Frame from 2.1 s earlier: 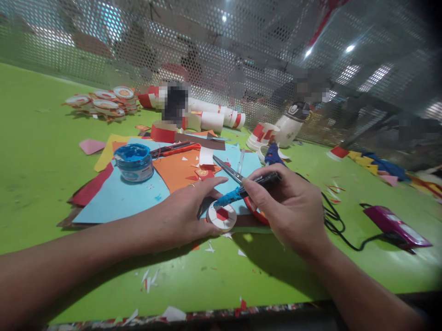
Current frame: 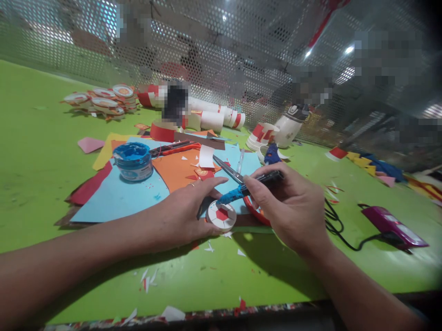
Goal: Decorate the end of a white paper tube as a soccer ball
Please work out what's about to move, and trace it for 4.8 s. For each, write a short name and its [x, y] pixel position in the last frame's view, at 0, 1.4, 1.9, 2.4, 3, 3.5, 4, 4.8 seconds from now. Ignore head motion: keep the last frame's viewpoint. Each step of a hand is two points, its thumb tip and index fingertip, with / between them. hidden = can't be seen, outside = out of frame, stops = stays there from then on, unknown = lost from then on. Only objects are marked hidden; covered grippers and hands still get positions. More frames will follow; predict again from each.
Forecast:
black marker with blue paint-covered tip: [249, 188] [256, 186] [252, 189] [250, 190] [249, 192] [265, 188] [257, 191] [253, 190]
right hand: [246, 181]/[252, 184] [254, 176]/[260, 182] [248, 181]/[256, 188] [245, 183]/[252, 188] [242, 184]/[250, 190] [261, 177]/[273, 189] [255, 179]/[261, 188] [251, 179]/[257, 186]

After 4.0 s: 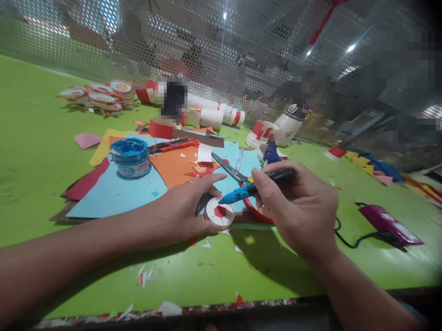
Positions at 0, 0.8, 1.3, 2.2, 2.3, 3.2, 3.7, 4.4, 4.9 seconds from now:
black marker with blue paint-covered tip: [255, 188] [251, 186] [250, 186] [247, 189] [247, 190] [250, 191] [247, 191] [243, 191] [258, 190]
left hand: [224, 225]/[225, 178] [224, 226]/[227, 179] [222, 227]/[228, 179] [224, 228]/[228, 181] [225, 229]/[228, 181] [225, 228]/[228, 181] [225, 228]/[232, 185] [224, 228]/[231, 187] [225, 227]/[226, 179]
right hand: [254, 175]/[259, 184] [250, 175]/[256, 183] [249, 176]/[255, 184] [244, 178]/[250, 184] [242, 181]/[248, 187] [249, 181]/[253, 187] [244, 181]/[250, 188] [237, 184]/[243, 188] [260, 176]/[266, 185]

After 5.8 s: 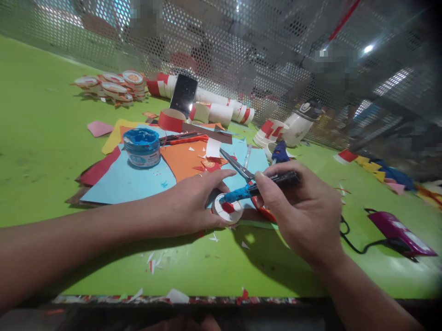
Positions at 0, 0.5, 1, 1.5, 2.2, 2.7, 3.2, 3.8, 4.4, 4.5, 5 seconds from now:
right hand: [258, 179]/[262, 183] [258, 178]/[263, 182] [259, 176]/[264, 181] [257, 179]/[262, 183] [263, 171]/[271, 182] [263, 173]/[271, 183] [258, 175]/[267, 185] [257, 174]/[264, 184] [262, 171]/[268, 181] [261, 172]/[267, 182] [258, 174]/[265, 184]

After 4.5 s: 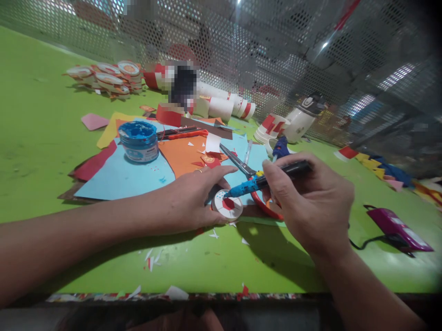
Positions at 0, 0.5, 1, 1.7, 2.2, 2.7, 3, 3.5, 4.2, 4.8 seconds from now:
black marker with blue paint-covered tip: [264, 181] [261, 183] [259, 184] [292, 173] [266, 181] [263, 181] [262, 183] [261, 185] [304, 165] [278, 166]
left hand: [231, 215]/[242, 181] [234, 215]/[241, 182] [236, 215]/[242, 182] [229, 217]/[238, 177] [231, 217]/[238, 172] [230, 218]/[237, 173] [230, 218]/[238, 172] [230, 217]/[236, 174] [227, 218]/[233, 172] [226, 214]/[230, 168]
right hand: [263, 167]/[269, 177] [260, 169]/[268, 180] [255, 174]/[264, 181] [296, 156]/[297, 166] [266, 168]/[272, 176] [261, 168]/[268, 178] [262, 172]/[267, 181] [260, 174]/[265, 186] [317, 148]/[316, 154] [287, 154]/[284, 159]

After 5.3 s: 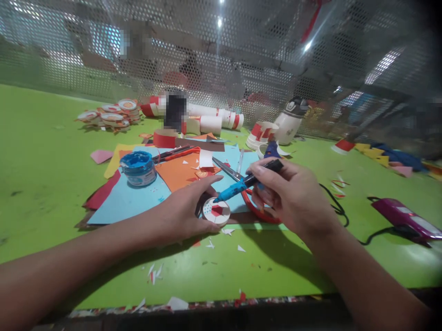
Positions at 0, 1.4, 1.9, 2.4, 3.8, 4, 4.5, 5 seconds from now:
black marker with blue paint-covered tip: [248, 182] [236, 188] [236, 189] [229, 193] [237, 190] [237, 189] [236, 189] [242, 187]
right hand: [252, 166]/[253, 176] [237, 176]/[240, 184] [234, 181]/[237, 187] [223, 197]/[222, 195] [235, 184]/[237, 188] [234, 183]/[237, 187] [230, 182]/[236, 187] [237, 175]/[246, 186]

